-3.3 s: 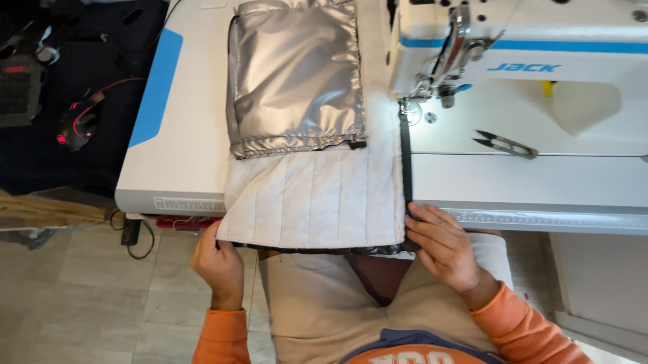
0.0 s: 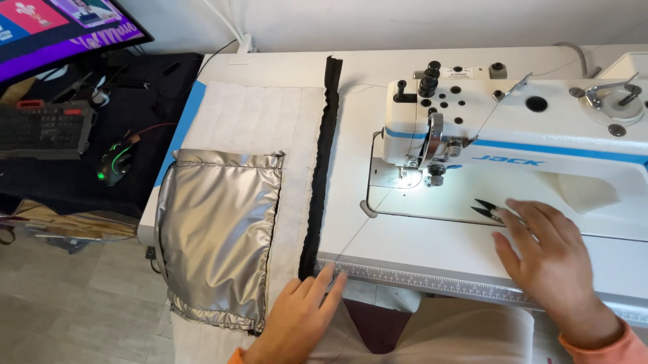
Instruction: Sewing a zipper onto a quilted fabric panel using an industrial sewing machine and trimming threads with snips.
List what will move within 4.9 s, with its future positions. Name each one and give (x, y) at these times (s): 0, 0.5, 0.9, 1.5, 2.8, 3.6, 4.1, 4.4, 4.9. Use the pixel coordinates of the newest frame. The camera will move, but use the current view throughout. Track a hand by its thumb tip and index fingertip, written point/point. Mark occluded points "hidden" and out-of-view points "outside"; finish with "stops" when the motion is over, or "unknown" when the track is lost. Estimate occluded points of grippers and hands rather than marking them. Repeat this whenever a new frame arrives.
white quilted panel with silver pocket and black zipper: (243, 227) (241, 231) (237, 239) (242, 243) (232, 222) outside outside outside outside
metal thread snips with black blades: (492, 211) (494, 215) (494, 223) (356, 305) (424, 264) (364, 323) (310, 333) (323, 319) (345, 317)
left hand: (318, 299)/(339, 280) (310, 308)/(330, 279) (307, 296)/(310, 298) (324, 291)/(327, 297) (309, 177)/(306, 154) outside outside outside outside
right hand: (503, 235)/(509, 218) (495, 221)/(500, 207) (497, 226)/(501, 220) (353, 310)/(350, 293) (411, 264)/(414, 255) (326, 360)/(322, 319) (289, 342)/(307, 335) (304, 324)/(327, 325) (322, 347)/(304, 303)

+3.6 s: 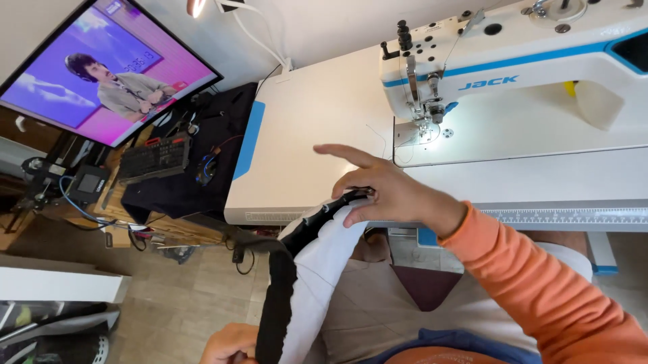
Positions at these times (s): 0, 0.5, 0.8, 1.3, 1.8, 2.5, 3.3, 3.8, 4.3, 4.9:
white quilted panel with silver pocket and black zipper: (316, 278) (307, 303) (325, 286) (257, 327) (235, 316) (229, 290) (229, 299) (225, 291) (228, 288) (232, 290)
metal thread snips with black blades: (364, 192) (343, 232) (354, 228) (365, 214) (329, 164) (333, 168) (340, 180) (348, 183) (276, 212) (270, 197)
left hand: (263, 354)/(275, 337) (246, 300)/(223, 245) (304, 327)/(272, 258) (189, 321)/(189, 308) (133, 336)/(136, 332) (79, 313)/(89, 340) (92, 311)/(107, 318) (99, 286)/(110, 289) (128, 266)/(139, 273) (135, 270)/(147, 279)
right hand: (343, 222)/(338, 197) (328, 241)/(342, 240) (341, 236)/(359, 237) (351, 242)/(336, 212) (312, 177)/(301, 144) (301, 188)/(308, 179) (312, 190)/(323, 189) (321, 189)/(332, 192) (249, 235)/(254, 207) (246, 215)/(256, 211)

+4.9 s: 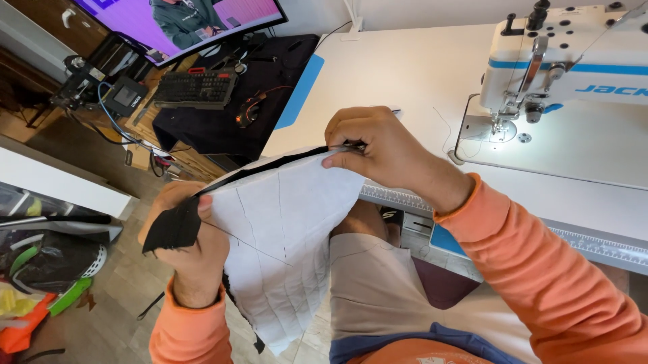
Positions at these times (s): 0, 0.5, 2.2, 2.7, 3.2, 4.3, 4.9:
white quilted panel with silver pocket and black zipper: (278, 233) (283, 232) (346, 170) (408, 143) (400, 134) (356, 159) (359, 162)
metal thread snips with black blades: (350, 148) (360, 139) (382, 209) (431, 246) (579, 170) (569, 183) (569, 183)
right hand: (321, 160)/(331, 158) (329, 153)/(339, 142) (358, 211)/(371, 208) (409, 251)/(431, 217) (569, 187)/(585, 156) (407, 255)/(417, 249) (441, 264)/(434, 258)

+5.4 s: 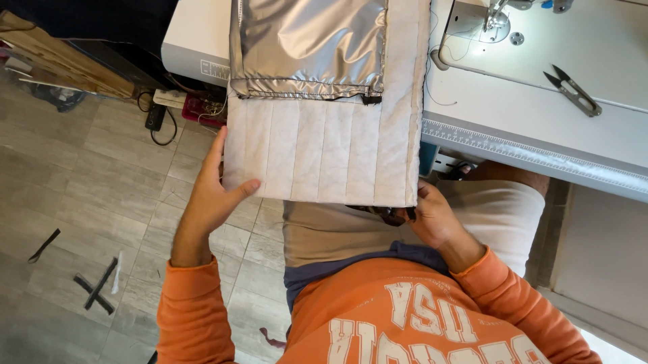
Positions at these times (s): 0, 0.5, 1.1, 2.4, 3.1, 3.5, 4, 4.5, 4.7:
white quilted panel with silver pocket and black zipper: (324, 51) (325, 48) (338, 50) (338, 58) (332, 60) (333, 58) (330, 56) stops
left hand: (258, 185)/(223, 128) (247, 175)/(241, 143) (246, 179)/(248, 153) (255, 197)/(237, 152) (255, 178)/(236, 144) stops
right hand: (397, 200)/(396, 187) (393, 203)/(425, 171) (429, 182)/(452, 177) (429, 180)/(435, 178) (430, 179)/(436, 181) (435, 179)/(438, 175) (420, 175)/(407, 175) (415, 178)/(410, 180) (413, 179)/(411, 182)

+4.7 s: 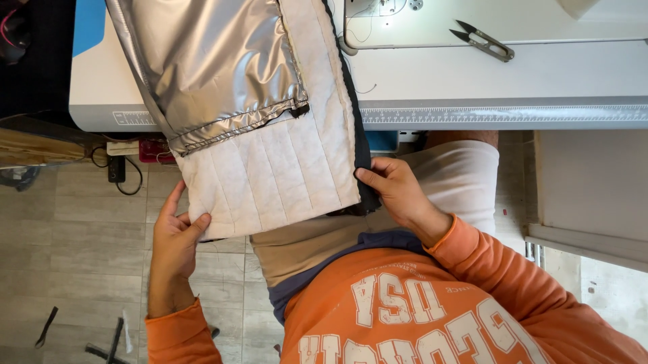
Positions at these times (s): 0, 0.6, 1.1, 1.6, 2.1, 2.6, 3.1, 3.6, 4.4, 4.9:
white quilted panel with silver pocket and black zipper: (233, 71) (231, 74) (226, 80) (229, 79) (228, 82) (228, 84) (227, 81) (224, 78) stops
left hand: (207, 215)/(179, 184) (192, 210)/(155, 178) (189, 209)/(161, 181) (220, 218)/(165, 184) (214, 217)/(165, 183) (211, 218)/(164, 185) (209, 217)/(169, 187) (208, 217)/(170, 185) stops
right hand: (357, 172)/(356, 176) (358, 170)/(368, 173) (353, 174)/(363, 175) (353, 173)/(360, 172) (357, 179)/(363, 185) (352, 185)/(360, 190) (341, 193)/(349, 182) (340, 172)/(348, 172) (349, 170)/(352, 175) (346, 144)/(346, 155)

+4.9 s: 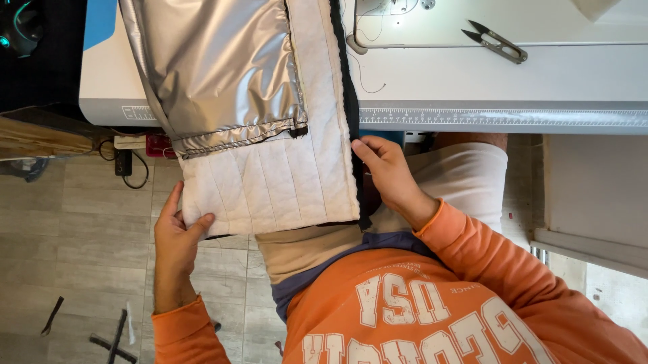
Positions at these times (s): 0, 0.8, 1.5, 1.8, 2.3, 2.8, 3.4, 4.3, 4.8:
white quilted panel with silver pocket and black zipper: (235, 76) (245, 83) (232, 38) (247, 3) outside stops
left hand: (211, 215)/(177, 183) (206, 206)/(173, 178) (357, 77)/(363, 45) (384, 6)/outside (443, 67)/(453, 57) (387, 15)/(387, 18) outside outside (381, 2)/outside
right hand: (356, 145)/(355, 156) (350, 143)/(352, 150) (345, 147)/(353, 160) (368, 135)/(370, 133) (464, 77)/(461, 81) (472, 49)/(503, 15) (438, 38)/(460, 5) (442, 37)/(454, 15) (442, 37)/(454, 17)

